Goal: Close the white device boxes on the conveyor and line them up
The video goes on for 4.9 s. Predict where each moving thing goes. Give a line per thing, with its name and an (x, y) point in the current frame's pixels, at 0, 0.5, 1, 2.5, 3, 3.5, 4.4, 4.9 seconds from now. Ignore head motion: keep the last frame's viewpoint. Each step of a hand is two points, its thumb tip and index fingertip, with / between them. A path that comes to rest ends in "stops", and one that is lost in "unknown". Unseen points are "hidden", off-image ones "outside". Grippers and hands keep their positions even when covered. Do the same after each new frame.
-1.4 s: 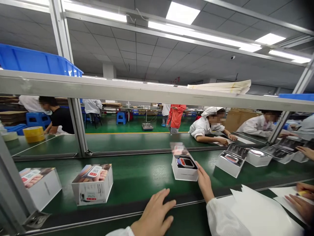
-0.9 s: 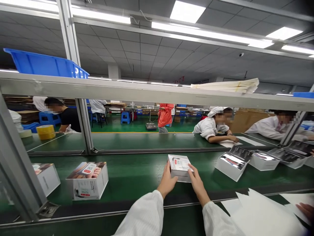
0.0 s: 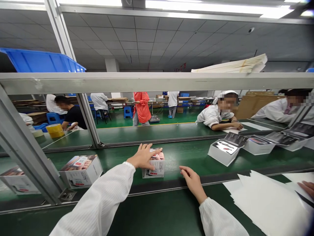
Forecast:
white device box: (154, 165) outside stops
white device box: (223, 152) (223, 152) (223, 152) (191, 156) (174, 161) (163, 164) (143, 169) (67, 179)
left hand: (156, 170)/(162, 149) (181, 201)/(178, 184) (181, 203)/(179, 183) (181, 203)/(181, 185) (186, 171)/(179, 151) (178, 173)/(181, 151) (151, 175)/(158, 152) (186, 213)/(186, 191)
right hand: (182, 170)/(179, 168) (182, 172)/(180, 171) (181, 175)/(179, 173) (205, 156)/(204, 155) unknown

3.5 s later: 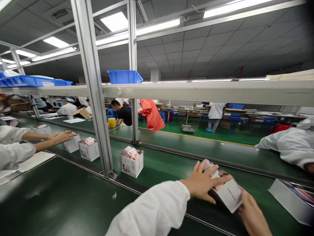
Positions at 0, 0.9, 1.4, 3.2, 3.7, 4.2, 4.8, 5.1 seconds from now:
white device box: (223, 188) (187, 180) (130, 162) stops
white device box: (294, 200) (294, 200) (294, 200) (213, 185) (197, 185) (153, 163) stops
left hand: (222, 205)/(230, 177) (183, 189)/(195, 167) outside (216, 207)/(211, 177) (194, 192)/(204, 168) outside/(228, 219) outside outside

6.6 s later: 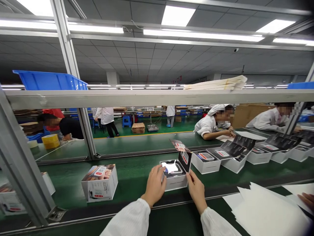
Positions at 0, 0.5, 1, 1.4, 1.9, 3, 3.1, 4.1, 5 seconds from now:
white device box: (174, 174) (165, 159) (146, 162) (139, 173) (146, 173) (66, 183) stops
white device box: (206, 162) (206, 162) (206, 162) (206, 162) (206, 162) (163, 165) (163, 167) (131, 178) (82, 181)
white device box: (233, 163) (233, 163) (233, 163) (233, 163) (233, 163) (233, 163) (233, 163) (183, 166) (157, 174)
left hand: (163, 175)/(166, 166) (158, 167)/(163, 166) (132, 174)/(128, 167) (141, 191)/(141, 173) (146, 189)/(155, 165) (159, 181)/(159, 160) (157, 185)/(157, 164) (143, 183)/(146, 157) (159, 179)/(162, 157)
right hand: (188, 173)/(186, 169) (180, 175)/(180, 174) (172, 178)/(171, 170) (161, 180)/(159, 173) (161, 171)/(159, 166) (174, 167)/(171, 162) (173, 165)/(172, 162) (195, 158)/(198, 155) (165, 167)/(161, 168)

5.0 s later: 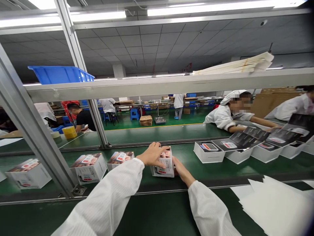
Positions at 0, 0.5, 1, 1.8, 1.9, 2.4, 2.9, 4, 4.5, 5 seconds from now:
white device box: (163, 162) (146, 167) (122, 163) stops
white device box: (209, 152) (209, 152) (196, 155) (182, 159) (173, 161) (143, 165) (114, 164) stops
white device box: (238, 154) (238, 154) (238, 154) (238, 154) (238, 154) (204, 152) hidden (146, 167) (84, 167) (84, 167)
white device box: (266, 152) (266, 152) (266, 152) (266, 152) (266, 152) (266, 152) (266, 152) (266, 152) (206, 152) (197, 154)
left hand: (166, 167)/(169, 147) (149, 173)/(153, 152) (165, 171)/(169, 152) (172, 170)/(180, 150) (168, 170)/(176, 149) (141, 172)/(148, 152) (171, 166)/(175, 148) (146, 172)/(153, 152) (155, 172)/(160, 151) (185, 164)/(184, 146)
right hand: (172, 156)/(168, 157) (212, 155)/(220, 154) unknown

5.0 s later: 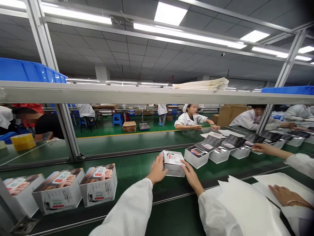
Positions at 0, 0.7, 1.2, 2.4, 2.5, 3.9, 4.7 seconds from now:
white device box: (173, 163) (146, 172) (110, 182) (85, 186) stops
white device box: (196, 156) (196, 156) (182, 159) (163, 171) (161, 171) (104, 181) (104, 181)
white device box: (219, 154) (219, 154) (219, 154) (219, 154) (219, 154) (174, 166) (159, 176)
left hand: (165, 173)/(165, 154) (142, 179)/(152, 155) (110, 189)/(122, 163) (155, 187)/(157, 164) (153, 186)/(160, 162) (151, 181)/(156, 161) (153, 184)/(163, 161)
right hand: (182, 165)/(180, 161) (158, 162)/(155, 161) (195, 155)/(197, 156) (174, 169)/(173, 163) (172, 165)/(170, 161) (188, 163)/(187, 160) (170, 163)/(166, 164)

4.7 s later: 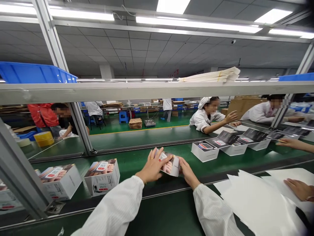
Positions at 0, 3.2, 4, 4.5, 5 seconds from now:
white device box: (170, 165) (2, 187) (2, 187) (2, 187) hidden
white device box: (234, 148) (167, 156) (155, 161) (127, 172) (116, 169)
white device box: (258, 143) (258, 143) (258, 143) (258, 143) (181, 151)
left hand: (162, 176)/(171, 155) (165, 210)/(169, 193) (154, 171)/(162, 153) (133, 177)/(140, 156) (145, 174)/(149, 154)
right hand: (178, 157)/(174, 158) (181, 154)/(181, 151) (168, 153)/(163, 155) (183, 159)/(183, 157) (194, 149)/(193, 149)

